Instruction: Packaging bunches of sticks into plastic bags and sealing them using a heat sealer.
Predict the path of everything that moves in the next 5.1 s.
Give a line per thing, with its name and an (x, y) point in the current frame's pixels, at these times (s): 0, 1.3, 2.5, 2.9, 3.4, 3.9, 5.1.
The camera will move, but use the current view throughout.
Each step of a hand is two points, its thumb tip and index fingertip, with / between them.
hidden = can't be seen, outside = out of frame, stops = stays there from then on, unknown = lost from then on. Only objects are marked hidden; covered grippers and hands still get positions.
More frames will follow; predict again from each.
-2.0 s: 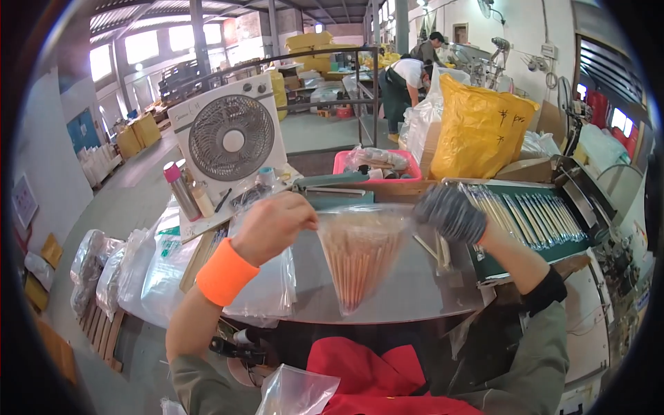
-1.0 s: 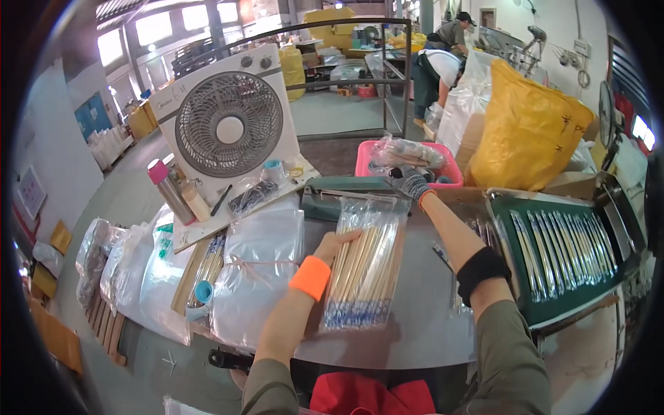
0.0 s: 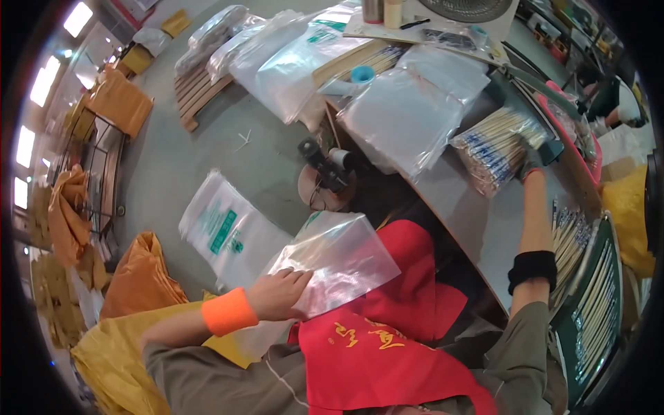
clear bag filled with chopsticks: (498, 148) (316, 215) (313, 272) hidden hidden hidden hidden
large translucent plastic bag: (324, 268) (263, 271) (327, 267) (368, 239) hidden hidden hidden
bunch of wrapped chopsticks: (569, 244) (569, 244) (569, 244) (569, 244) (556, 243) (532, 200) (495, 194)
left hand: (306, 315)/(309, 274) (238, 235)/(245, 240) (306, 242)/(304, 241) (491, 217)/(495, 206) (555, 213)/(551, 194) (513, 213)/(509, 179) (459, 157)/(456, 155)
right hand: (517, 134)/(513, 134) (335, 248)/(342, 217) (450, 220)/(448, 214) (525, 312)/(545, 317) (530, 298)/(541, 298) (504, 238)/(521, 235) (503, 230)/(517, 224)

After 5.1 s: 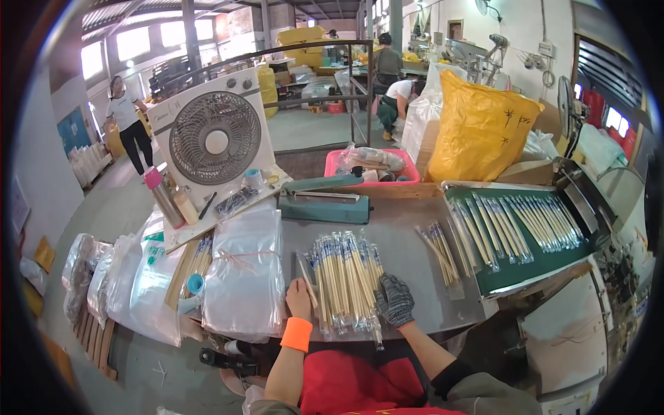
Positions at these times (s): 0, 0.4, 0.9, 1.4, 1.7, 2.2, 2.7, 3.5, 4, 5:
bunch of wrapped chopsticks: (345, 282) (342, 282) (351, 278) (345, 283) (357, 284) (369, 283) (368, 280) (385, 281) (361, 367) (354, 373)
left hand: (303, 281)/(301, 280) (306, 285)/(306, 283) (305, 285)/(301, 282) (307, 289)/(301, 283) (306, 291)/(305, 289) (323, 289)/(314, 278) (337, 294)/(320, 275) (341, 269)/(342, 270) (353, 367)/(327, 341) (263, 320)/(259, 316)
right hand: (379, 293)/(384, 279) (377, 294)/(382, 280) (371, 291)/(377, 281) (372, 292)/(375, 281) (435, 245)/(453, 233) (415, 253)/(424, 235) (530, 226)/(533, 229) (402, 249)/(403, 236) (384, 359)/(381, 346) (369, 333)/(359, 327)

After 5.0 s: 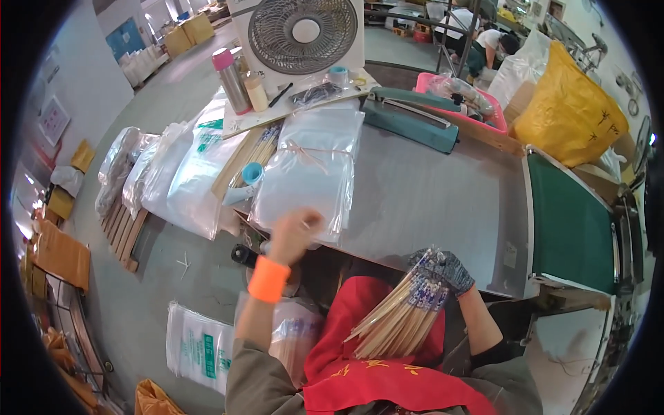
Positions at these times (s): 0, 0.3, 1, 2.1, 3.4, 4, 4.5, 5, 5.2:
large translucent plastic bag: (288, 334) (288, 334) (288, 334) hidden hidden hidden hidden (289, 345) (284, 354)
bunch of wrapped chopsticks: (403, 309) (403, 309) (386, 321) (406, 286) (438, 234) (415, 203) (388, 173) (406, 157) (415, 152)
clear plastic bag: (308, 176) (318, 179) (378, 224) (418, 283) (449, 228) (419, 194) (389, 168) (406, 157) (417, 151)
left hand: (320, 227)/(317, 221) (334, 204)/(336, 205) (407, 304)/(413, 304) (374, 282)/(378, 278) (446, 180)/(439, 175) (424, 159)/(423, 162) (391, 131)/(386, 135) (296, 389)/(280, 360) (297, 372)/(268, 340)
right hand: (427, 268)/(417, 259) (421, 265)/(413, 256) (404, 280)/(406, 253) (445, 303)/(447, 302) (476, 203)/(482, 185) (450, 111)/(454, 108) (438, 115)/(441, 108) (445, 115)/(450, 105) (430, 131)/(438, 124)

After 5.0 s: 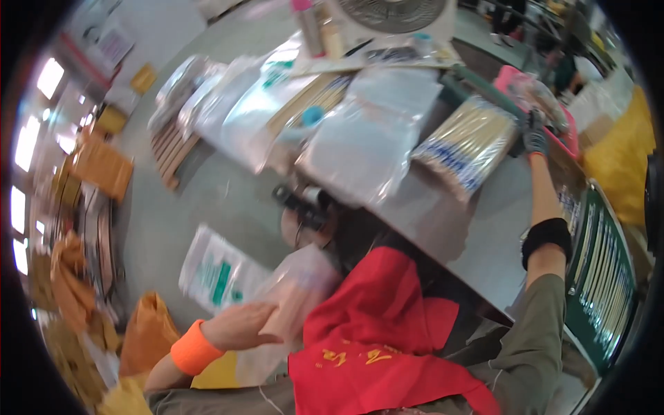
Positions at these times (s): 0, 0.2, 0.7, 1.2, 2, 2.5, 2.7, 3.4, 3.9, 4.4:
large translucent plastic bag: (293, 299) (289, 303) (279, 311) (283, 301) (291, 283) (296, 261) stops
bunch of wrapped chopsticks: (469, 145) (480, 143) (401, 210) (289, 263) (306, 272) hidden hidden hidden hidden (291, 259)
clear plastic bag: (469, 145) (482, 143) (404, 201) (289, 253) (306, 272) hidden hidden hidden hidden (291, 259)
bunch of wrapped chopsticks: (581, 244) (581, 244) (581, 244) (581, 244) (581, 244) (581, 244) (581, 244) (545, 220) (483, 207) (468, 202)
left hand: (283, 344)/(280, 310) (291, 327)/(276, 287) (276, 304)/(255, 274) (293, 338)/(284, 316) (273, 370)/(274, 367) (396, 316)/(408, 308) (490, 255)/(499, 244) (537, 232)/(534, 205) (441, 192)/(439, 182) (429, 176)/(424, 169)
right hand: (518, 116)/(525, 107) (500, 126)/(509, 122) (440, 240)/(440, 215) (302, 281)/(294, 256) (293, 317)/(289, 309) (509, 299)/(522, 290) (525, 300)/(534, 299) (527, 241)/(539, 241) (499, 233)/(509, 220) (484, 223)/(505, 212)

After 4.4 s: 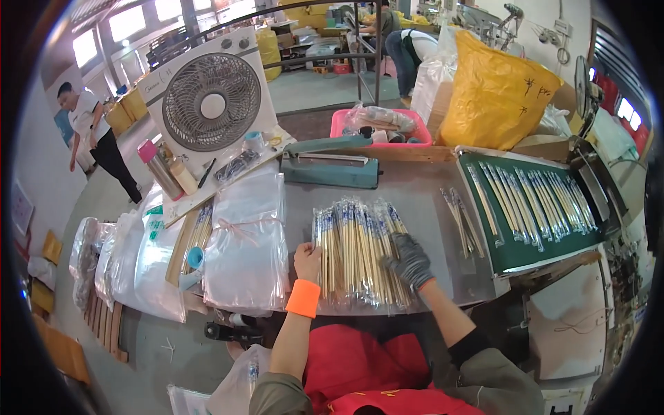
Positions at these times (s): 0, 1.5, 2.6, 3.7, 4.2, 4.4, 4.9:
bunch of wrapped chopsticks: (358, 252) (353, 254) (362, 253) (382, 247) (387, 247) (396, 249) (366, 270)
left hand: (321, 247)/(315, 243) (304, 237)/(299, 235) (313, 241)/(308, 244) (325, 257)/(313, 243) (345, 258)/(332, 244) (345, 254)/(331, 241) (362, 252)/(345, 245)
right hand: (389, 254)/(402, 232) (396, 263)/(405, 243) (396, 253)/(409, 233) (524, 188)/(532, 181) (475, 209)/(479, 198) (456, 200)/(460, 185) (368, 258)/(381, 239)

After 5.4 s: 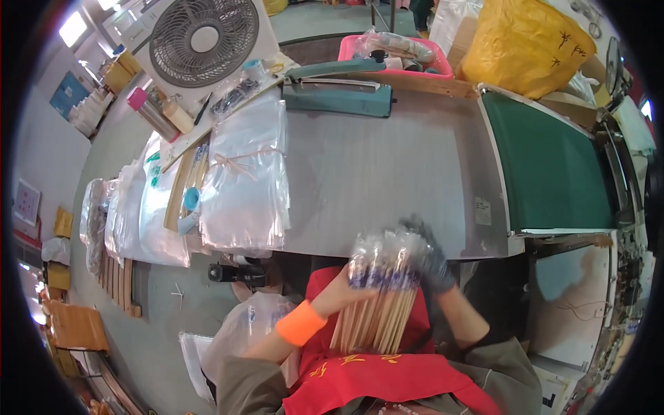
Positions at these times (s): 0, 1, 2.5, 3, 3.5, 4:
bunch of wrapped chopsticks: (379, 293) (378, 300) (376, 295) (390, 199) (411, 221) (394, 227)
clear plastic bag: (247, 176) (286, 197) (382, 279) (393, 207) (420, 221) (393, 228)
left hand: (382, 290)/(374, 256) (330, 219)/(331, 218) (343, 311)/(348, 309) (331, 168)/(336, 166) (333, 170)/(327, 162) (379, 192)/(352, 168)
right hand: (399, 263)/(400, 231) (385, 264)/(374, 254) (407, 308)/(402, 306) (456, 183)/(450, 176) (517, 172)/(506, 167) (416, 179)/(420, 162)

